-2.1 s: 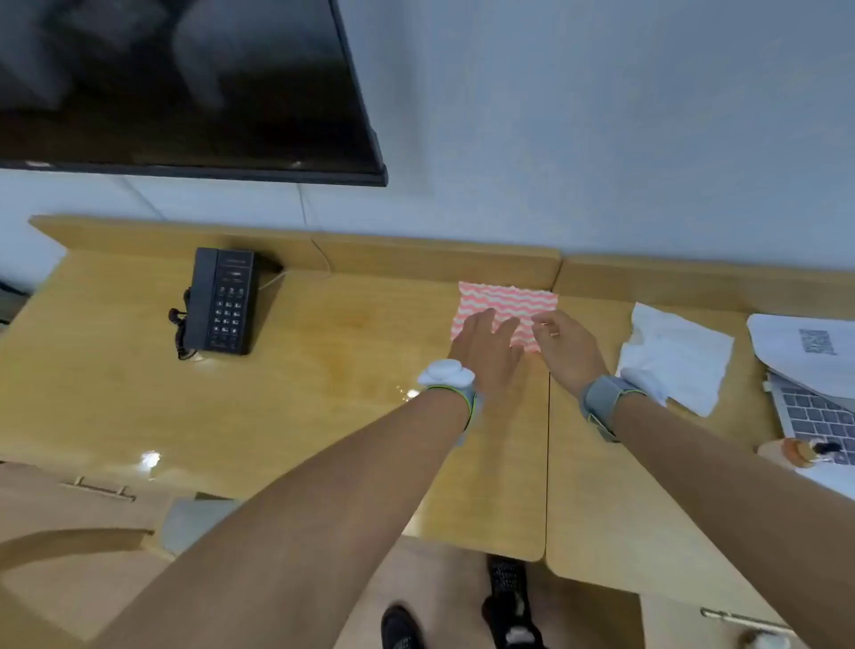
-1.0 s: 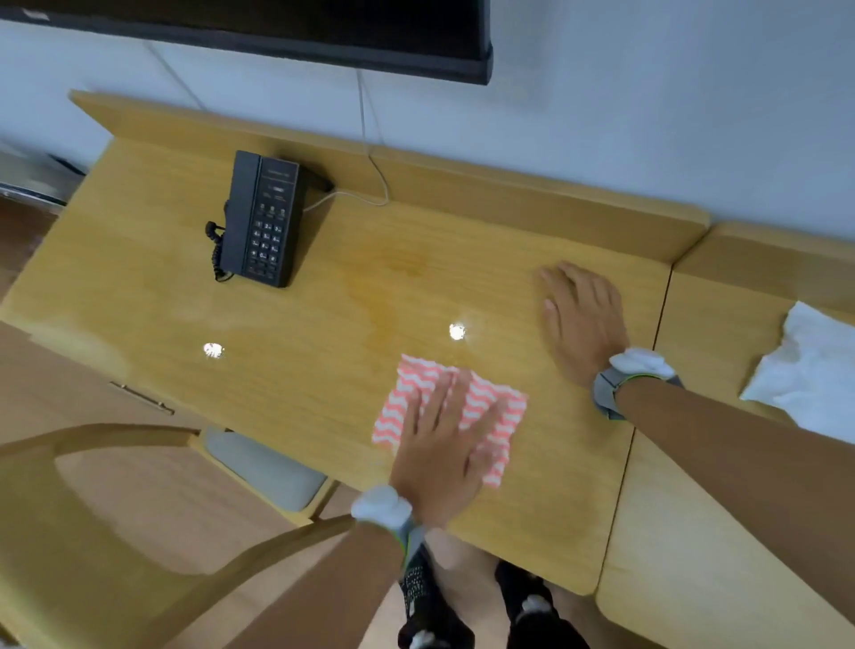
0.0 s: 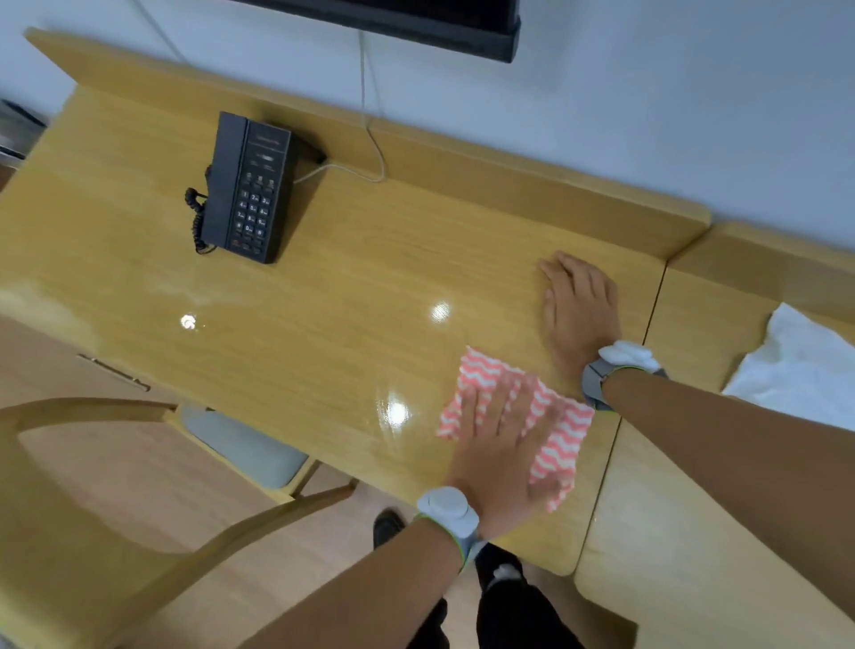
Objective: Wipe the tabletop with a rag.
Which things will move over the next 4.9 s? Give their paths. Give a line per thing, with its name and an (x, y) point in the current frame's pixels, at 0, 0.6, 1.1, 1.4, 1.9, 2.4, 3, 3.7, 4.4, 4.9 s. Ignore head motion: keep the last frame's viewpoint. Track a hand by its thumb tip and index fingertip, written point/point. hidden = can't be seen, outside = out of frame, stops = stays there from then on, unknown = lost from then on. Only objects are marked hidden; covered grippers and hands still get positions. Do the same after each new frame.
pink and white zigzag rag: (517, 423) (470, 363) (305, 359) (350, 335) (397, 417) (200, 327) (190, 346) (37, 270) outside (123, 136)
left hand: (561, 468)/(551, 398) (521, 389)/(497, 332) (351, 364)/(325, 320) (403, 344)/(373, 298) (438, 446)/(425, 386) (246, 322)/(214, 289) (226, 352)/(207, 314) (76, 267)/(62, 235) (34, 222)/(10, 200) (155, 140)/(144, 110)
right hand: (553, 292)/(551, 263) (551, 291)/(546, 263) (554, 292)/(549, 262) (555, 290)/(552, 261) (496, 294)/(508, 265) (311, 332)/(315, 297) (318, 328)/(314, 300) (205, 333)/(223, 308) (99, 271)/(117, 238) (97, 273)/(111, 239)

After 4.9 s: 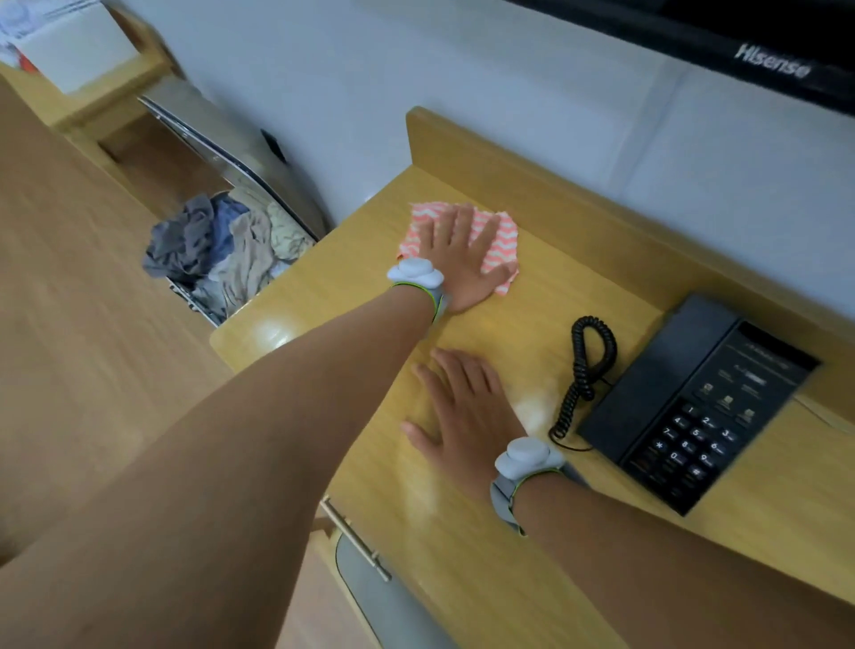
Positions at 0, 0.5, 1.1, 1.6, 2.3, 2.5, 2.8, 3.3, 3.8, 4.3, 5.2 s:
pink and white zigzag rag: (462, 245) (464, 245) (277, 333) (302, 309) (375, 331) (382, 325) (462, 257) (366, 358) (426, 339) (441, 218) (451, 277)
left hand: (511, 265)/(490, 222) (517, 264)/(489, 221) (328, 335)/(293, 305) (357, 307)/(323, 274) (269, 315)/(255, 284) (268, 325)/(253, 303) (263, 325)/(251, 303) (262, 324)/(251, 302) (266, 324)/(253, 301) (270, 322)/(254, 300) (263, 323)/(246, 303)
right hand: (410, 421)/(427, 371) (410, 422)/(430, 376) (417, 415)/(431, 370) (420, 408)/(426, 369) (370, 356)/(376, 324) (341, 354)/(333, 318) (435, 267)/(431, 237) (319, 391)/(308, 353) (391, 365)/(376, 328) (405, 228)/(405, 201) (419, 295)/(414, 262)

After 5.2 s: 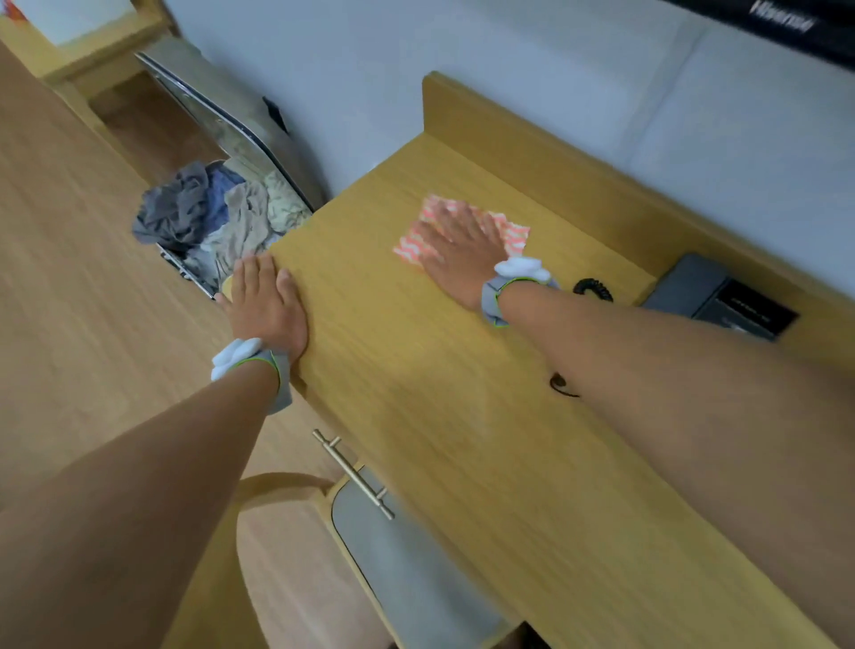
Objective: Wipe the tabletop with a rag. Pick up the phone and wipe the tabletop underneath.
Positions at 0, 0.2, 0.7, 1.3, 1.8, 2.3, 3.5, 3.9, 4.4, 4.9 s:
pink and white zigzag rag: (461, 238) (499, 251) (501, 460) (661, 505) (734, 398) (699, 362) (638, 405) (612, 579) (639, 597) (532, 526)
black corded desk phone: (717, 302) (717, 302) (717, 302) (711, 358) (689, 314) (705, 300) (708, 300) (695, 332) (685, 349) (708, 364)
left hand: (278, 271)/(260, 253) (280, 273)/(263, 256) (514, 275)/(510, 292) (672, 284)/(639, 332) (676, 233)/(636, 284) (693, 218)/(652, 268) (693, 220)/(655, 266) (697, 263)/(626, 282) (672, 287)/(617, 300) (509, 397)/(491, 375)
right hand: (430, 253)/(425, 222) (464, 262)/(470, 228) (464, 487)/(453, 431) (615, 524)/(609, 465) (688, 398)/(685, 352) (615, 363)/(631, 335) (592, 410)/(571, 367) (567, 612)/(553, 541) (586, 618)/(581, 546) (485, 573)/(470, 508)

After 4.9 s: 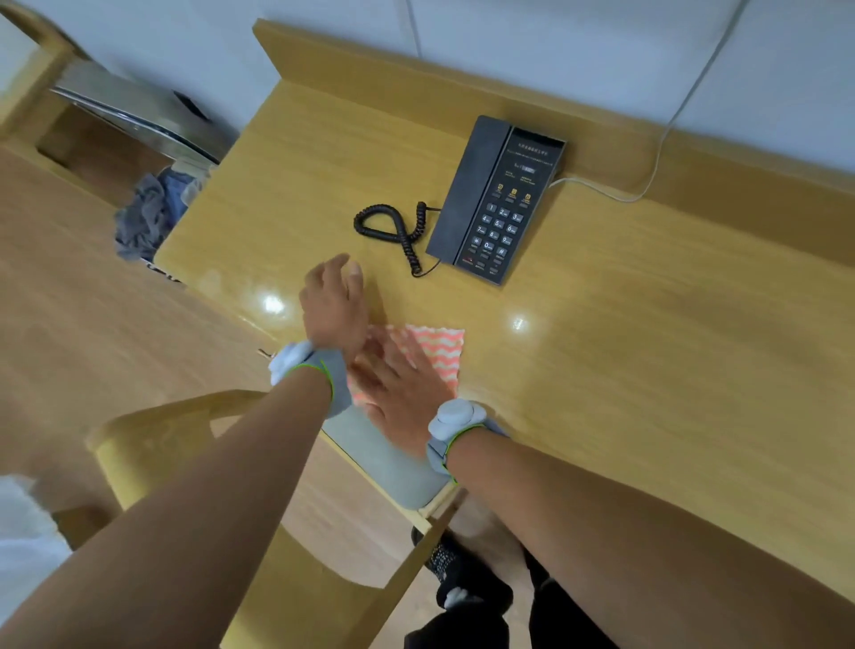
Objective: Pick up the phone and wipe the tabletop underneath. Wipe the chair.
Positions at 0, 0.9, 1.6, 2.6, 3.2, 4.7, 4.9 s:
pink and white zigzag rag: (407, 365) (660, 417) (610, 517) (403, 517) (383, 506) (254, 518) (279, 462)
left hand: (355, 273)/(349, 263) (420, 427)/(423, 396) (462, 526)/(467, 499) (378, 523)/(413, 519) (328, 519)/(338, 551) (185, 522)/(200, 509) (64, 521)/(81, 506)
right hand: (372, 402)/(356, 364) (622, 422)/(638, 373) (589, 543)/(563, 477) (412, 457)/(375, 476) (417, 455)/(395, 456) (280, 476)/(257, 485) (277, 446)/(264, 442)

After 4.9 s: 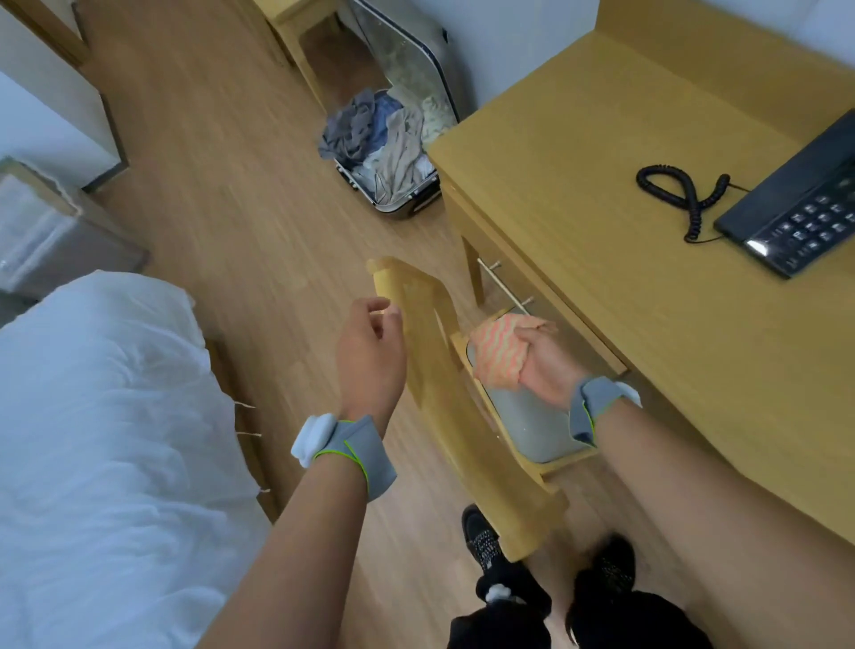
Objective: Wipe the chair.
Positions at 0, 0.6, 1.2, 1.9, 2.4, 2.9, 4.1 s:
pink and white zigzag rag: (504, 349) (412, 273) (462, 390) (519, 498) (447, 424) (437, 448) (331, 489)
left hand: (387, 305)/(390, 303) (381, 313)/(374, 302) (385, 305)/(387, 300) (382, 309)/(379, 306) (371, 312)/(375, 302) (379, 440)/(424, 435) (298, 485)/(313, 478)
right hand: (512, 334)/(493, 328) (395, 298)/(391, 302) (468, 417)/(458, 394) (529, 553)/(502, 520) (451, 482)/(433, 442) (468, 453)/(449, 492) (353, 458)/(331, 450)

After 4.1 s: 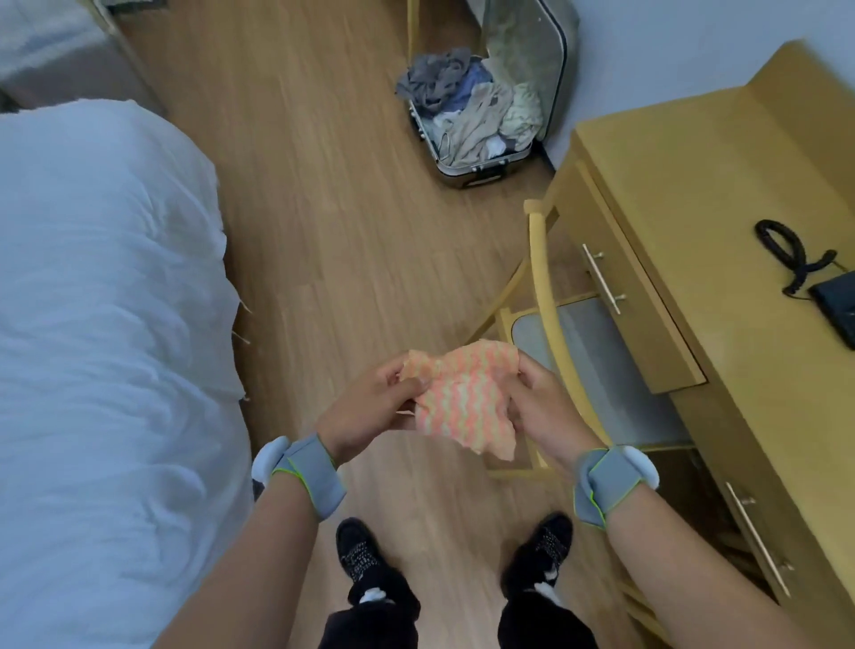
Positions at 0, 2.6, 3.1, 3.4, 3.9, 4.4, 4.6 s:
pink and white zigzag rag: (464, 393) hidden (517, 270) (530, 342) (585, 447) (537, 397) (519, 307)
right hand: (498, 370)/(476, 357) (526, 294)/(545, 265) (571, 383)/(580, 358) (580, 384)/(585, 353) (595, 384)/(596, 353) (601, 399)/(605, 363) (597, 401)/(594, 356)

